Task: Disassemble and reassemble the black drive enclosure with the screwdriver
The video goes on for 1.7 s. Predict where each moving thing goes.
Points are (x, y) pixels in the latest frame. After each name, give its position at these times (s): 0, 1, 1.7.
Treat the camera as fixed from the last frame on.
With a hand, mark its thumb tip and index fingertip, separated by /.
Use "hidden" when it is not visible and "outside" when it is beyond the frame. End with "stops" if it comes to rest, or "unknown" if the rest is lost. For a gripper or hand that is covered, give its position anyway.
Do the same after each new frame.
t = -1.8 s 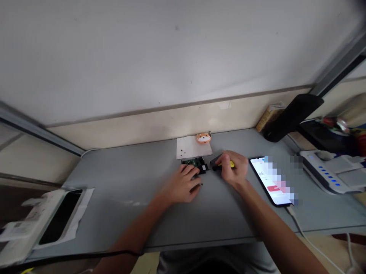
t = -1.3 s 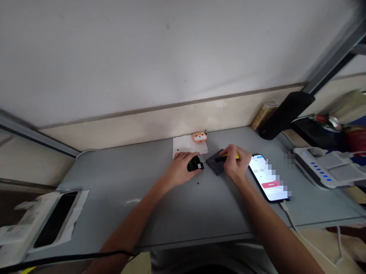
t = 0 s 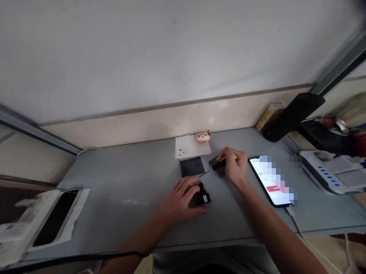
black and yellow screwdriver: (221, 164) (218, 163) (225, 148)
left hand: (207, 211)/(200, 191) (197, 149)/(197, 152) (196, 151)/(197, 152)
right hand: (224, 145)/(217, 162) (220, 145)/(216, 162) (235, 137)/(224, 147)

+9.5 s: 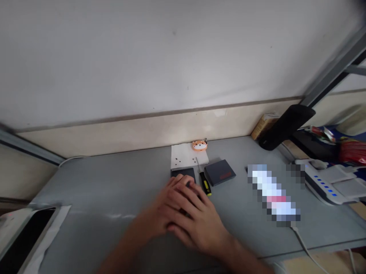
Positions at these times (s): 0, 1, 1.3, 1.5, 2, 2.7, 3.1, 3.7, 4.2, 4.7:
black and yellow screwdriver: (204, 180) (214, 175) (273, 157) (222, 177) (199, 180) (216, 209) (204, 176) (204, 178) (216, 168) (217, 155)
green circuit board: hidden (195, 207) (195, 207) (195, 207) (195, 207) (196, 209) (187, 176) (189, 178) stops
right hand: (166, 229)/(159, 213) (216, 179)/(212, 174) (308, 122)/(282, 133) (230, 134)/(224, 141) (195, 167)/(188, 168) (198, 220)/(189, 199) (191, 182)/(186, 168) (190, 184)/(186, 171) (210, 161)/(201, 158) (223, 146)/(215, 156)

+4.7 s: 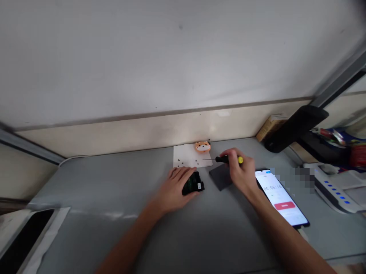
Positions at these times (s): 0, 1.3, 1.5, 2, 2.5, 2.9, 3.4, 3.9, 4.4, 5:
black and yellow screwdriver: (223, 159) (218, 167) (219, 167) (219, 168) (214, 172) (213, 173) (211, 174) (210, 173) (204, 167) (208, 164)
left hand: (197, 191)/(197, 169) (187, 176)/(190, 179) (190, 178)/(192, 180) (194, 189)/(194, 170) (195, 190)/(196, 172) (196, 189)/(196, 173) (195, 190)/(196, 177) (195, 189)/(193, 183) stops
right hand: (229, 149)/(220, 159) (227, 150)/(217, 167) (227, 151)/(218, 165) (227, 153)/(217, 168) (216, 160)/(212, 172) (213, 162)/(210, 174) (211, 163)/(209, 174) (204, 162)/(208, 174) (194, 155)/(205, 168) (205, 153)/(202, 160)

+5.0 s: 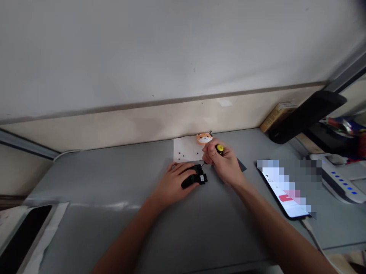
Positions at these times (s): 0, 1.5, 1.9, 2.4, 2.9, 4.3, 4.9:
black and yellow screwdriver: (212, 156) (209, 152) (209, 153) (207, 155) (205, 158) (211, 154) (208, 156)
right hand: (209, 144)/(205, 152) (214, 142)/(206, 151) (213, 142)/(205, 152) (210, 144)/(203, 155) (206, 149)/(202, 158) (222, 137)/(204, 147) (220, 137)/(205, 145)

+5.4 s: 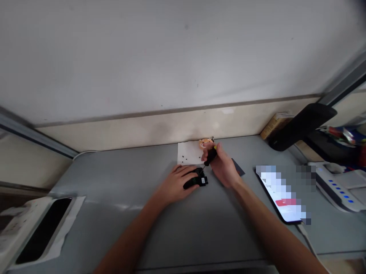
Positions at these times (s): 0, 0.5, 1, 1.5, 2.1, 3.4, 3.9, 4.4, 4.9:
black and yellow screwdriver: (210, 158) (213, 156) (215, 151) (216, 154) (210, 158) (200, 162) (190, 160) (192, 159) (193, 157)
left hand: (198, 184)/(200, 177) (198, 185)/(200, 177) (186, 170)/(191, 168) (189, 168)/(189, 162) (189, 168)/(189, 167) (184, 168)/(185, 173) stops
right hand: (220, 143)/(208, 150) (211, 147)/(211, 152) (215, 143)/(214, 148) (222, 141)/(217, 149) (214, 149)/(211, 155) (197, 156)/(199, 160) (180, 151)/(189, 157) (198, 143)/(189, 149) (201, 143)/(193, 150)

